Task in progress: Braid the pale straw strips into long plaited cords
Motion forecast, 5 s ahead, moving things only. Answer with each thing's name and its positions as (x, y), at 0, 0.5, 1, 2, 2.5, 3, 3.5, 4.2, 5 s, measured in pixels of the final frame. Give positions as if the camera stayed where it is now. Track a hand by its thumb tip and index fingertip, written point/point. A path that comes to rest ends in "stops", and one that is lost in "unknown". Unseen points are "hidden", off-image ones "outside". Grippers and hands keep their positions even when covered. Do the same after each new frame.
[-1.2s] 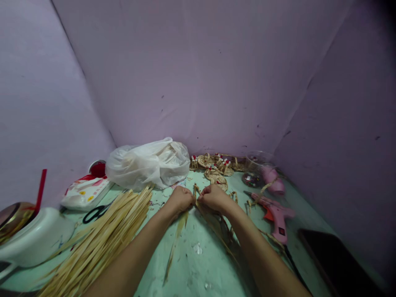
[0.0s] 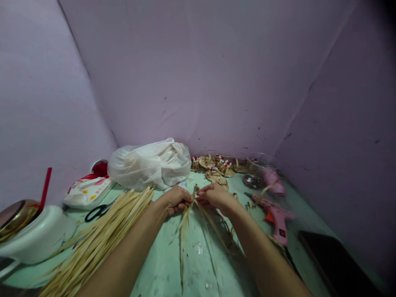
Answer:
braided straw cord with loose ends: (195, 202) (194, 205) (194, 204) (203, 206) (197, 205) (197, 204) (196, 204) (194, 204) (193, 206)
left hand: (194, 200)/(188, 201) (193, 204)/(191, 205) (192, 206)/(191, 207) (195, 208)/(195, 209) (195, 205)/(196, 209) (195, 206)/(193, 207) (194, 206)/(192, 207) (192, 205)/(189, 205) (189, 207)/(189, 211)
right hand: (198, 196)/(198, 197) (194, 205)/(195, 207) (194, 205)/(194, 208) (198, 205)/(198, 206) (198, 205)/(197, 207) (200, 208)/(199, 210) (199, 211)/(197, 213) (196, 200)/(193, 204) (195, 204)/(194, 207)

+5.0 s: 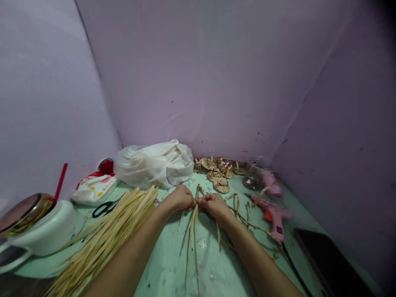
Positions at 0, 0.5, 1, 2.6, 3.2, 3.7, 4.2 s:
pale straw strip: hidden hidden (142, 220) (179, 222) (208, 228) (213, 228) (215, 226)
left hand: (193, 205)/(193, 209) (149, 195)/(149, 195) (162, 192)/(162, 193) (194, 204)/(191, 202) (199, 203)/(196, 200) (197, 205)/(198, 206) (200, 204)/(198, 207)

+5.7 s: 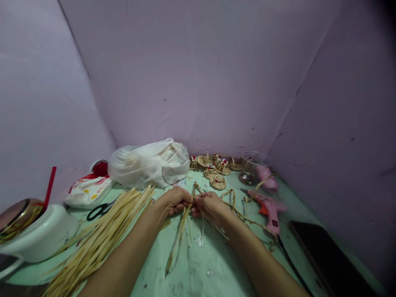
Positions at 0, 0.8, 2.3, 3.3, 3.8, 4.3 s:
left hand: (191, 202)/(187, 203) (196, 215)/(197, 213) (196, 203)/(197, 206) (197, 207)/(196, 209) (197, 206)/(195, 208) (194, 207)/(191, 207)

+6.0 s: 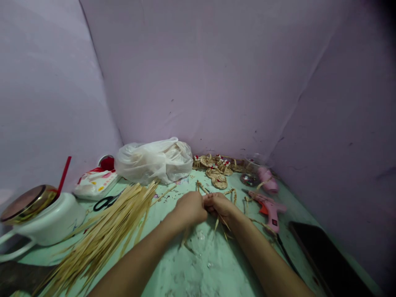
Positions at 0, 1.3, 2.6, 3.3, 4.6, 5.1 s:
braided straw cord with loose ends: (202, 195) (198, 198) (202, 191) (198, 200) stops
right hand: (203, 206)/(204, 205) (200, 213)/(197, 214) (203, 208)/(203, 206) (200, 209)/(199, 208) (201, 205)/(199, 205) (200, 208)/(201, 209)

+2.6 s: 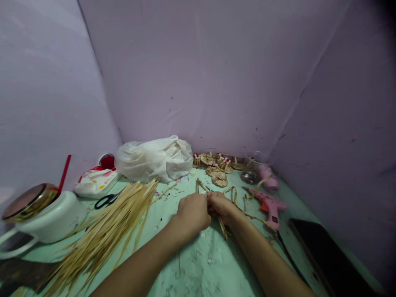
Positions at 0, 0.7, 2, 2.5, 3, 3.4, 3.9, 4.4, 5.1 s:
braided straw cord with loose ends: (203, 189) (198, 198) (198, 197) (198, 200) (201, 190) (199, 199) stops
right hand: (203, 205)/(203, 204) (200, 206)/(200, 205) (201, 202)/(200, 203) (200, 205)/(201, 207) (206, 208)/(205, 206) (203, 208)/(202, 205) (205, 209)/(203, 208) (204, 213)/(202, 215) (199, 208)/(200, 212)

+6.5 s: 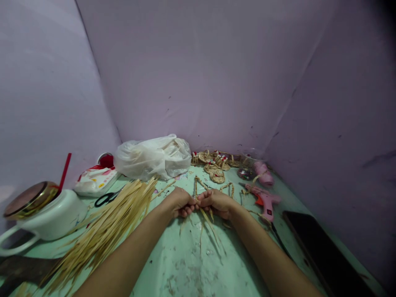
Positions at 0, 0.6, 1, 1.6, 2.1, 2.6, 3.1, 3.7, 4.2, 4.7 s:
pale straw strip: hidden hidden hidden hidden (135, 240) (133, 236) (161, 224) (171, 235) (182, 243) (168, 226)
left hand: (196, 205)/(197, 207) (195, 203)/(191, 204) (194, 205)/(188, 205) (194, 207)/(192, 208) (158, 192)/(157, 193) (147, 202)/(147, 201) (186, 206)/(186, 208) (194, 206)/(189, 208) (198, 205)/(191, 209) (194, 201)/(193, 204)
right hand: (199, 206)/(199, 202) (197, 209)/(199, 211) (201, 226)/(207, 230) (197, 205)/(199, 208) (197, 206)/(198, 207) (196, 205)/(198, 207) (197, 205)/(197, 206) stops

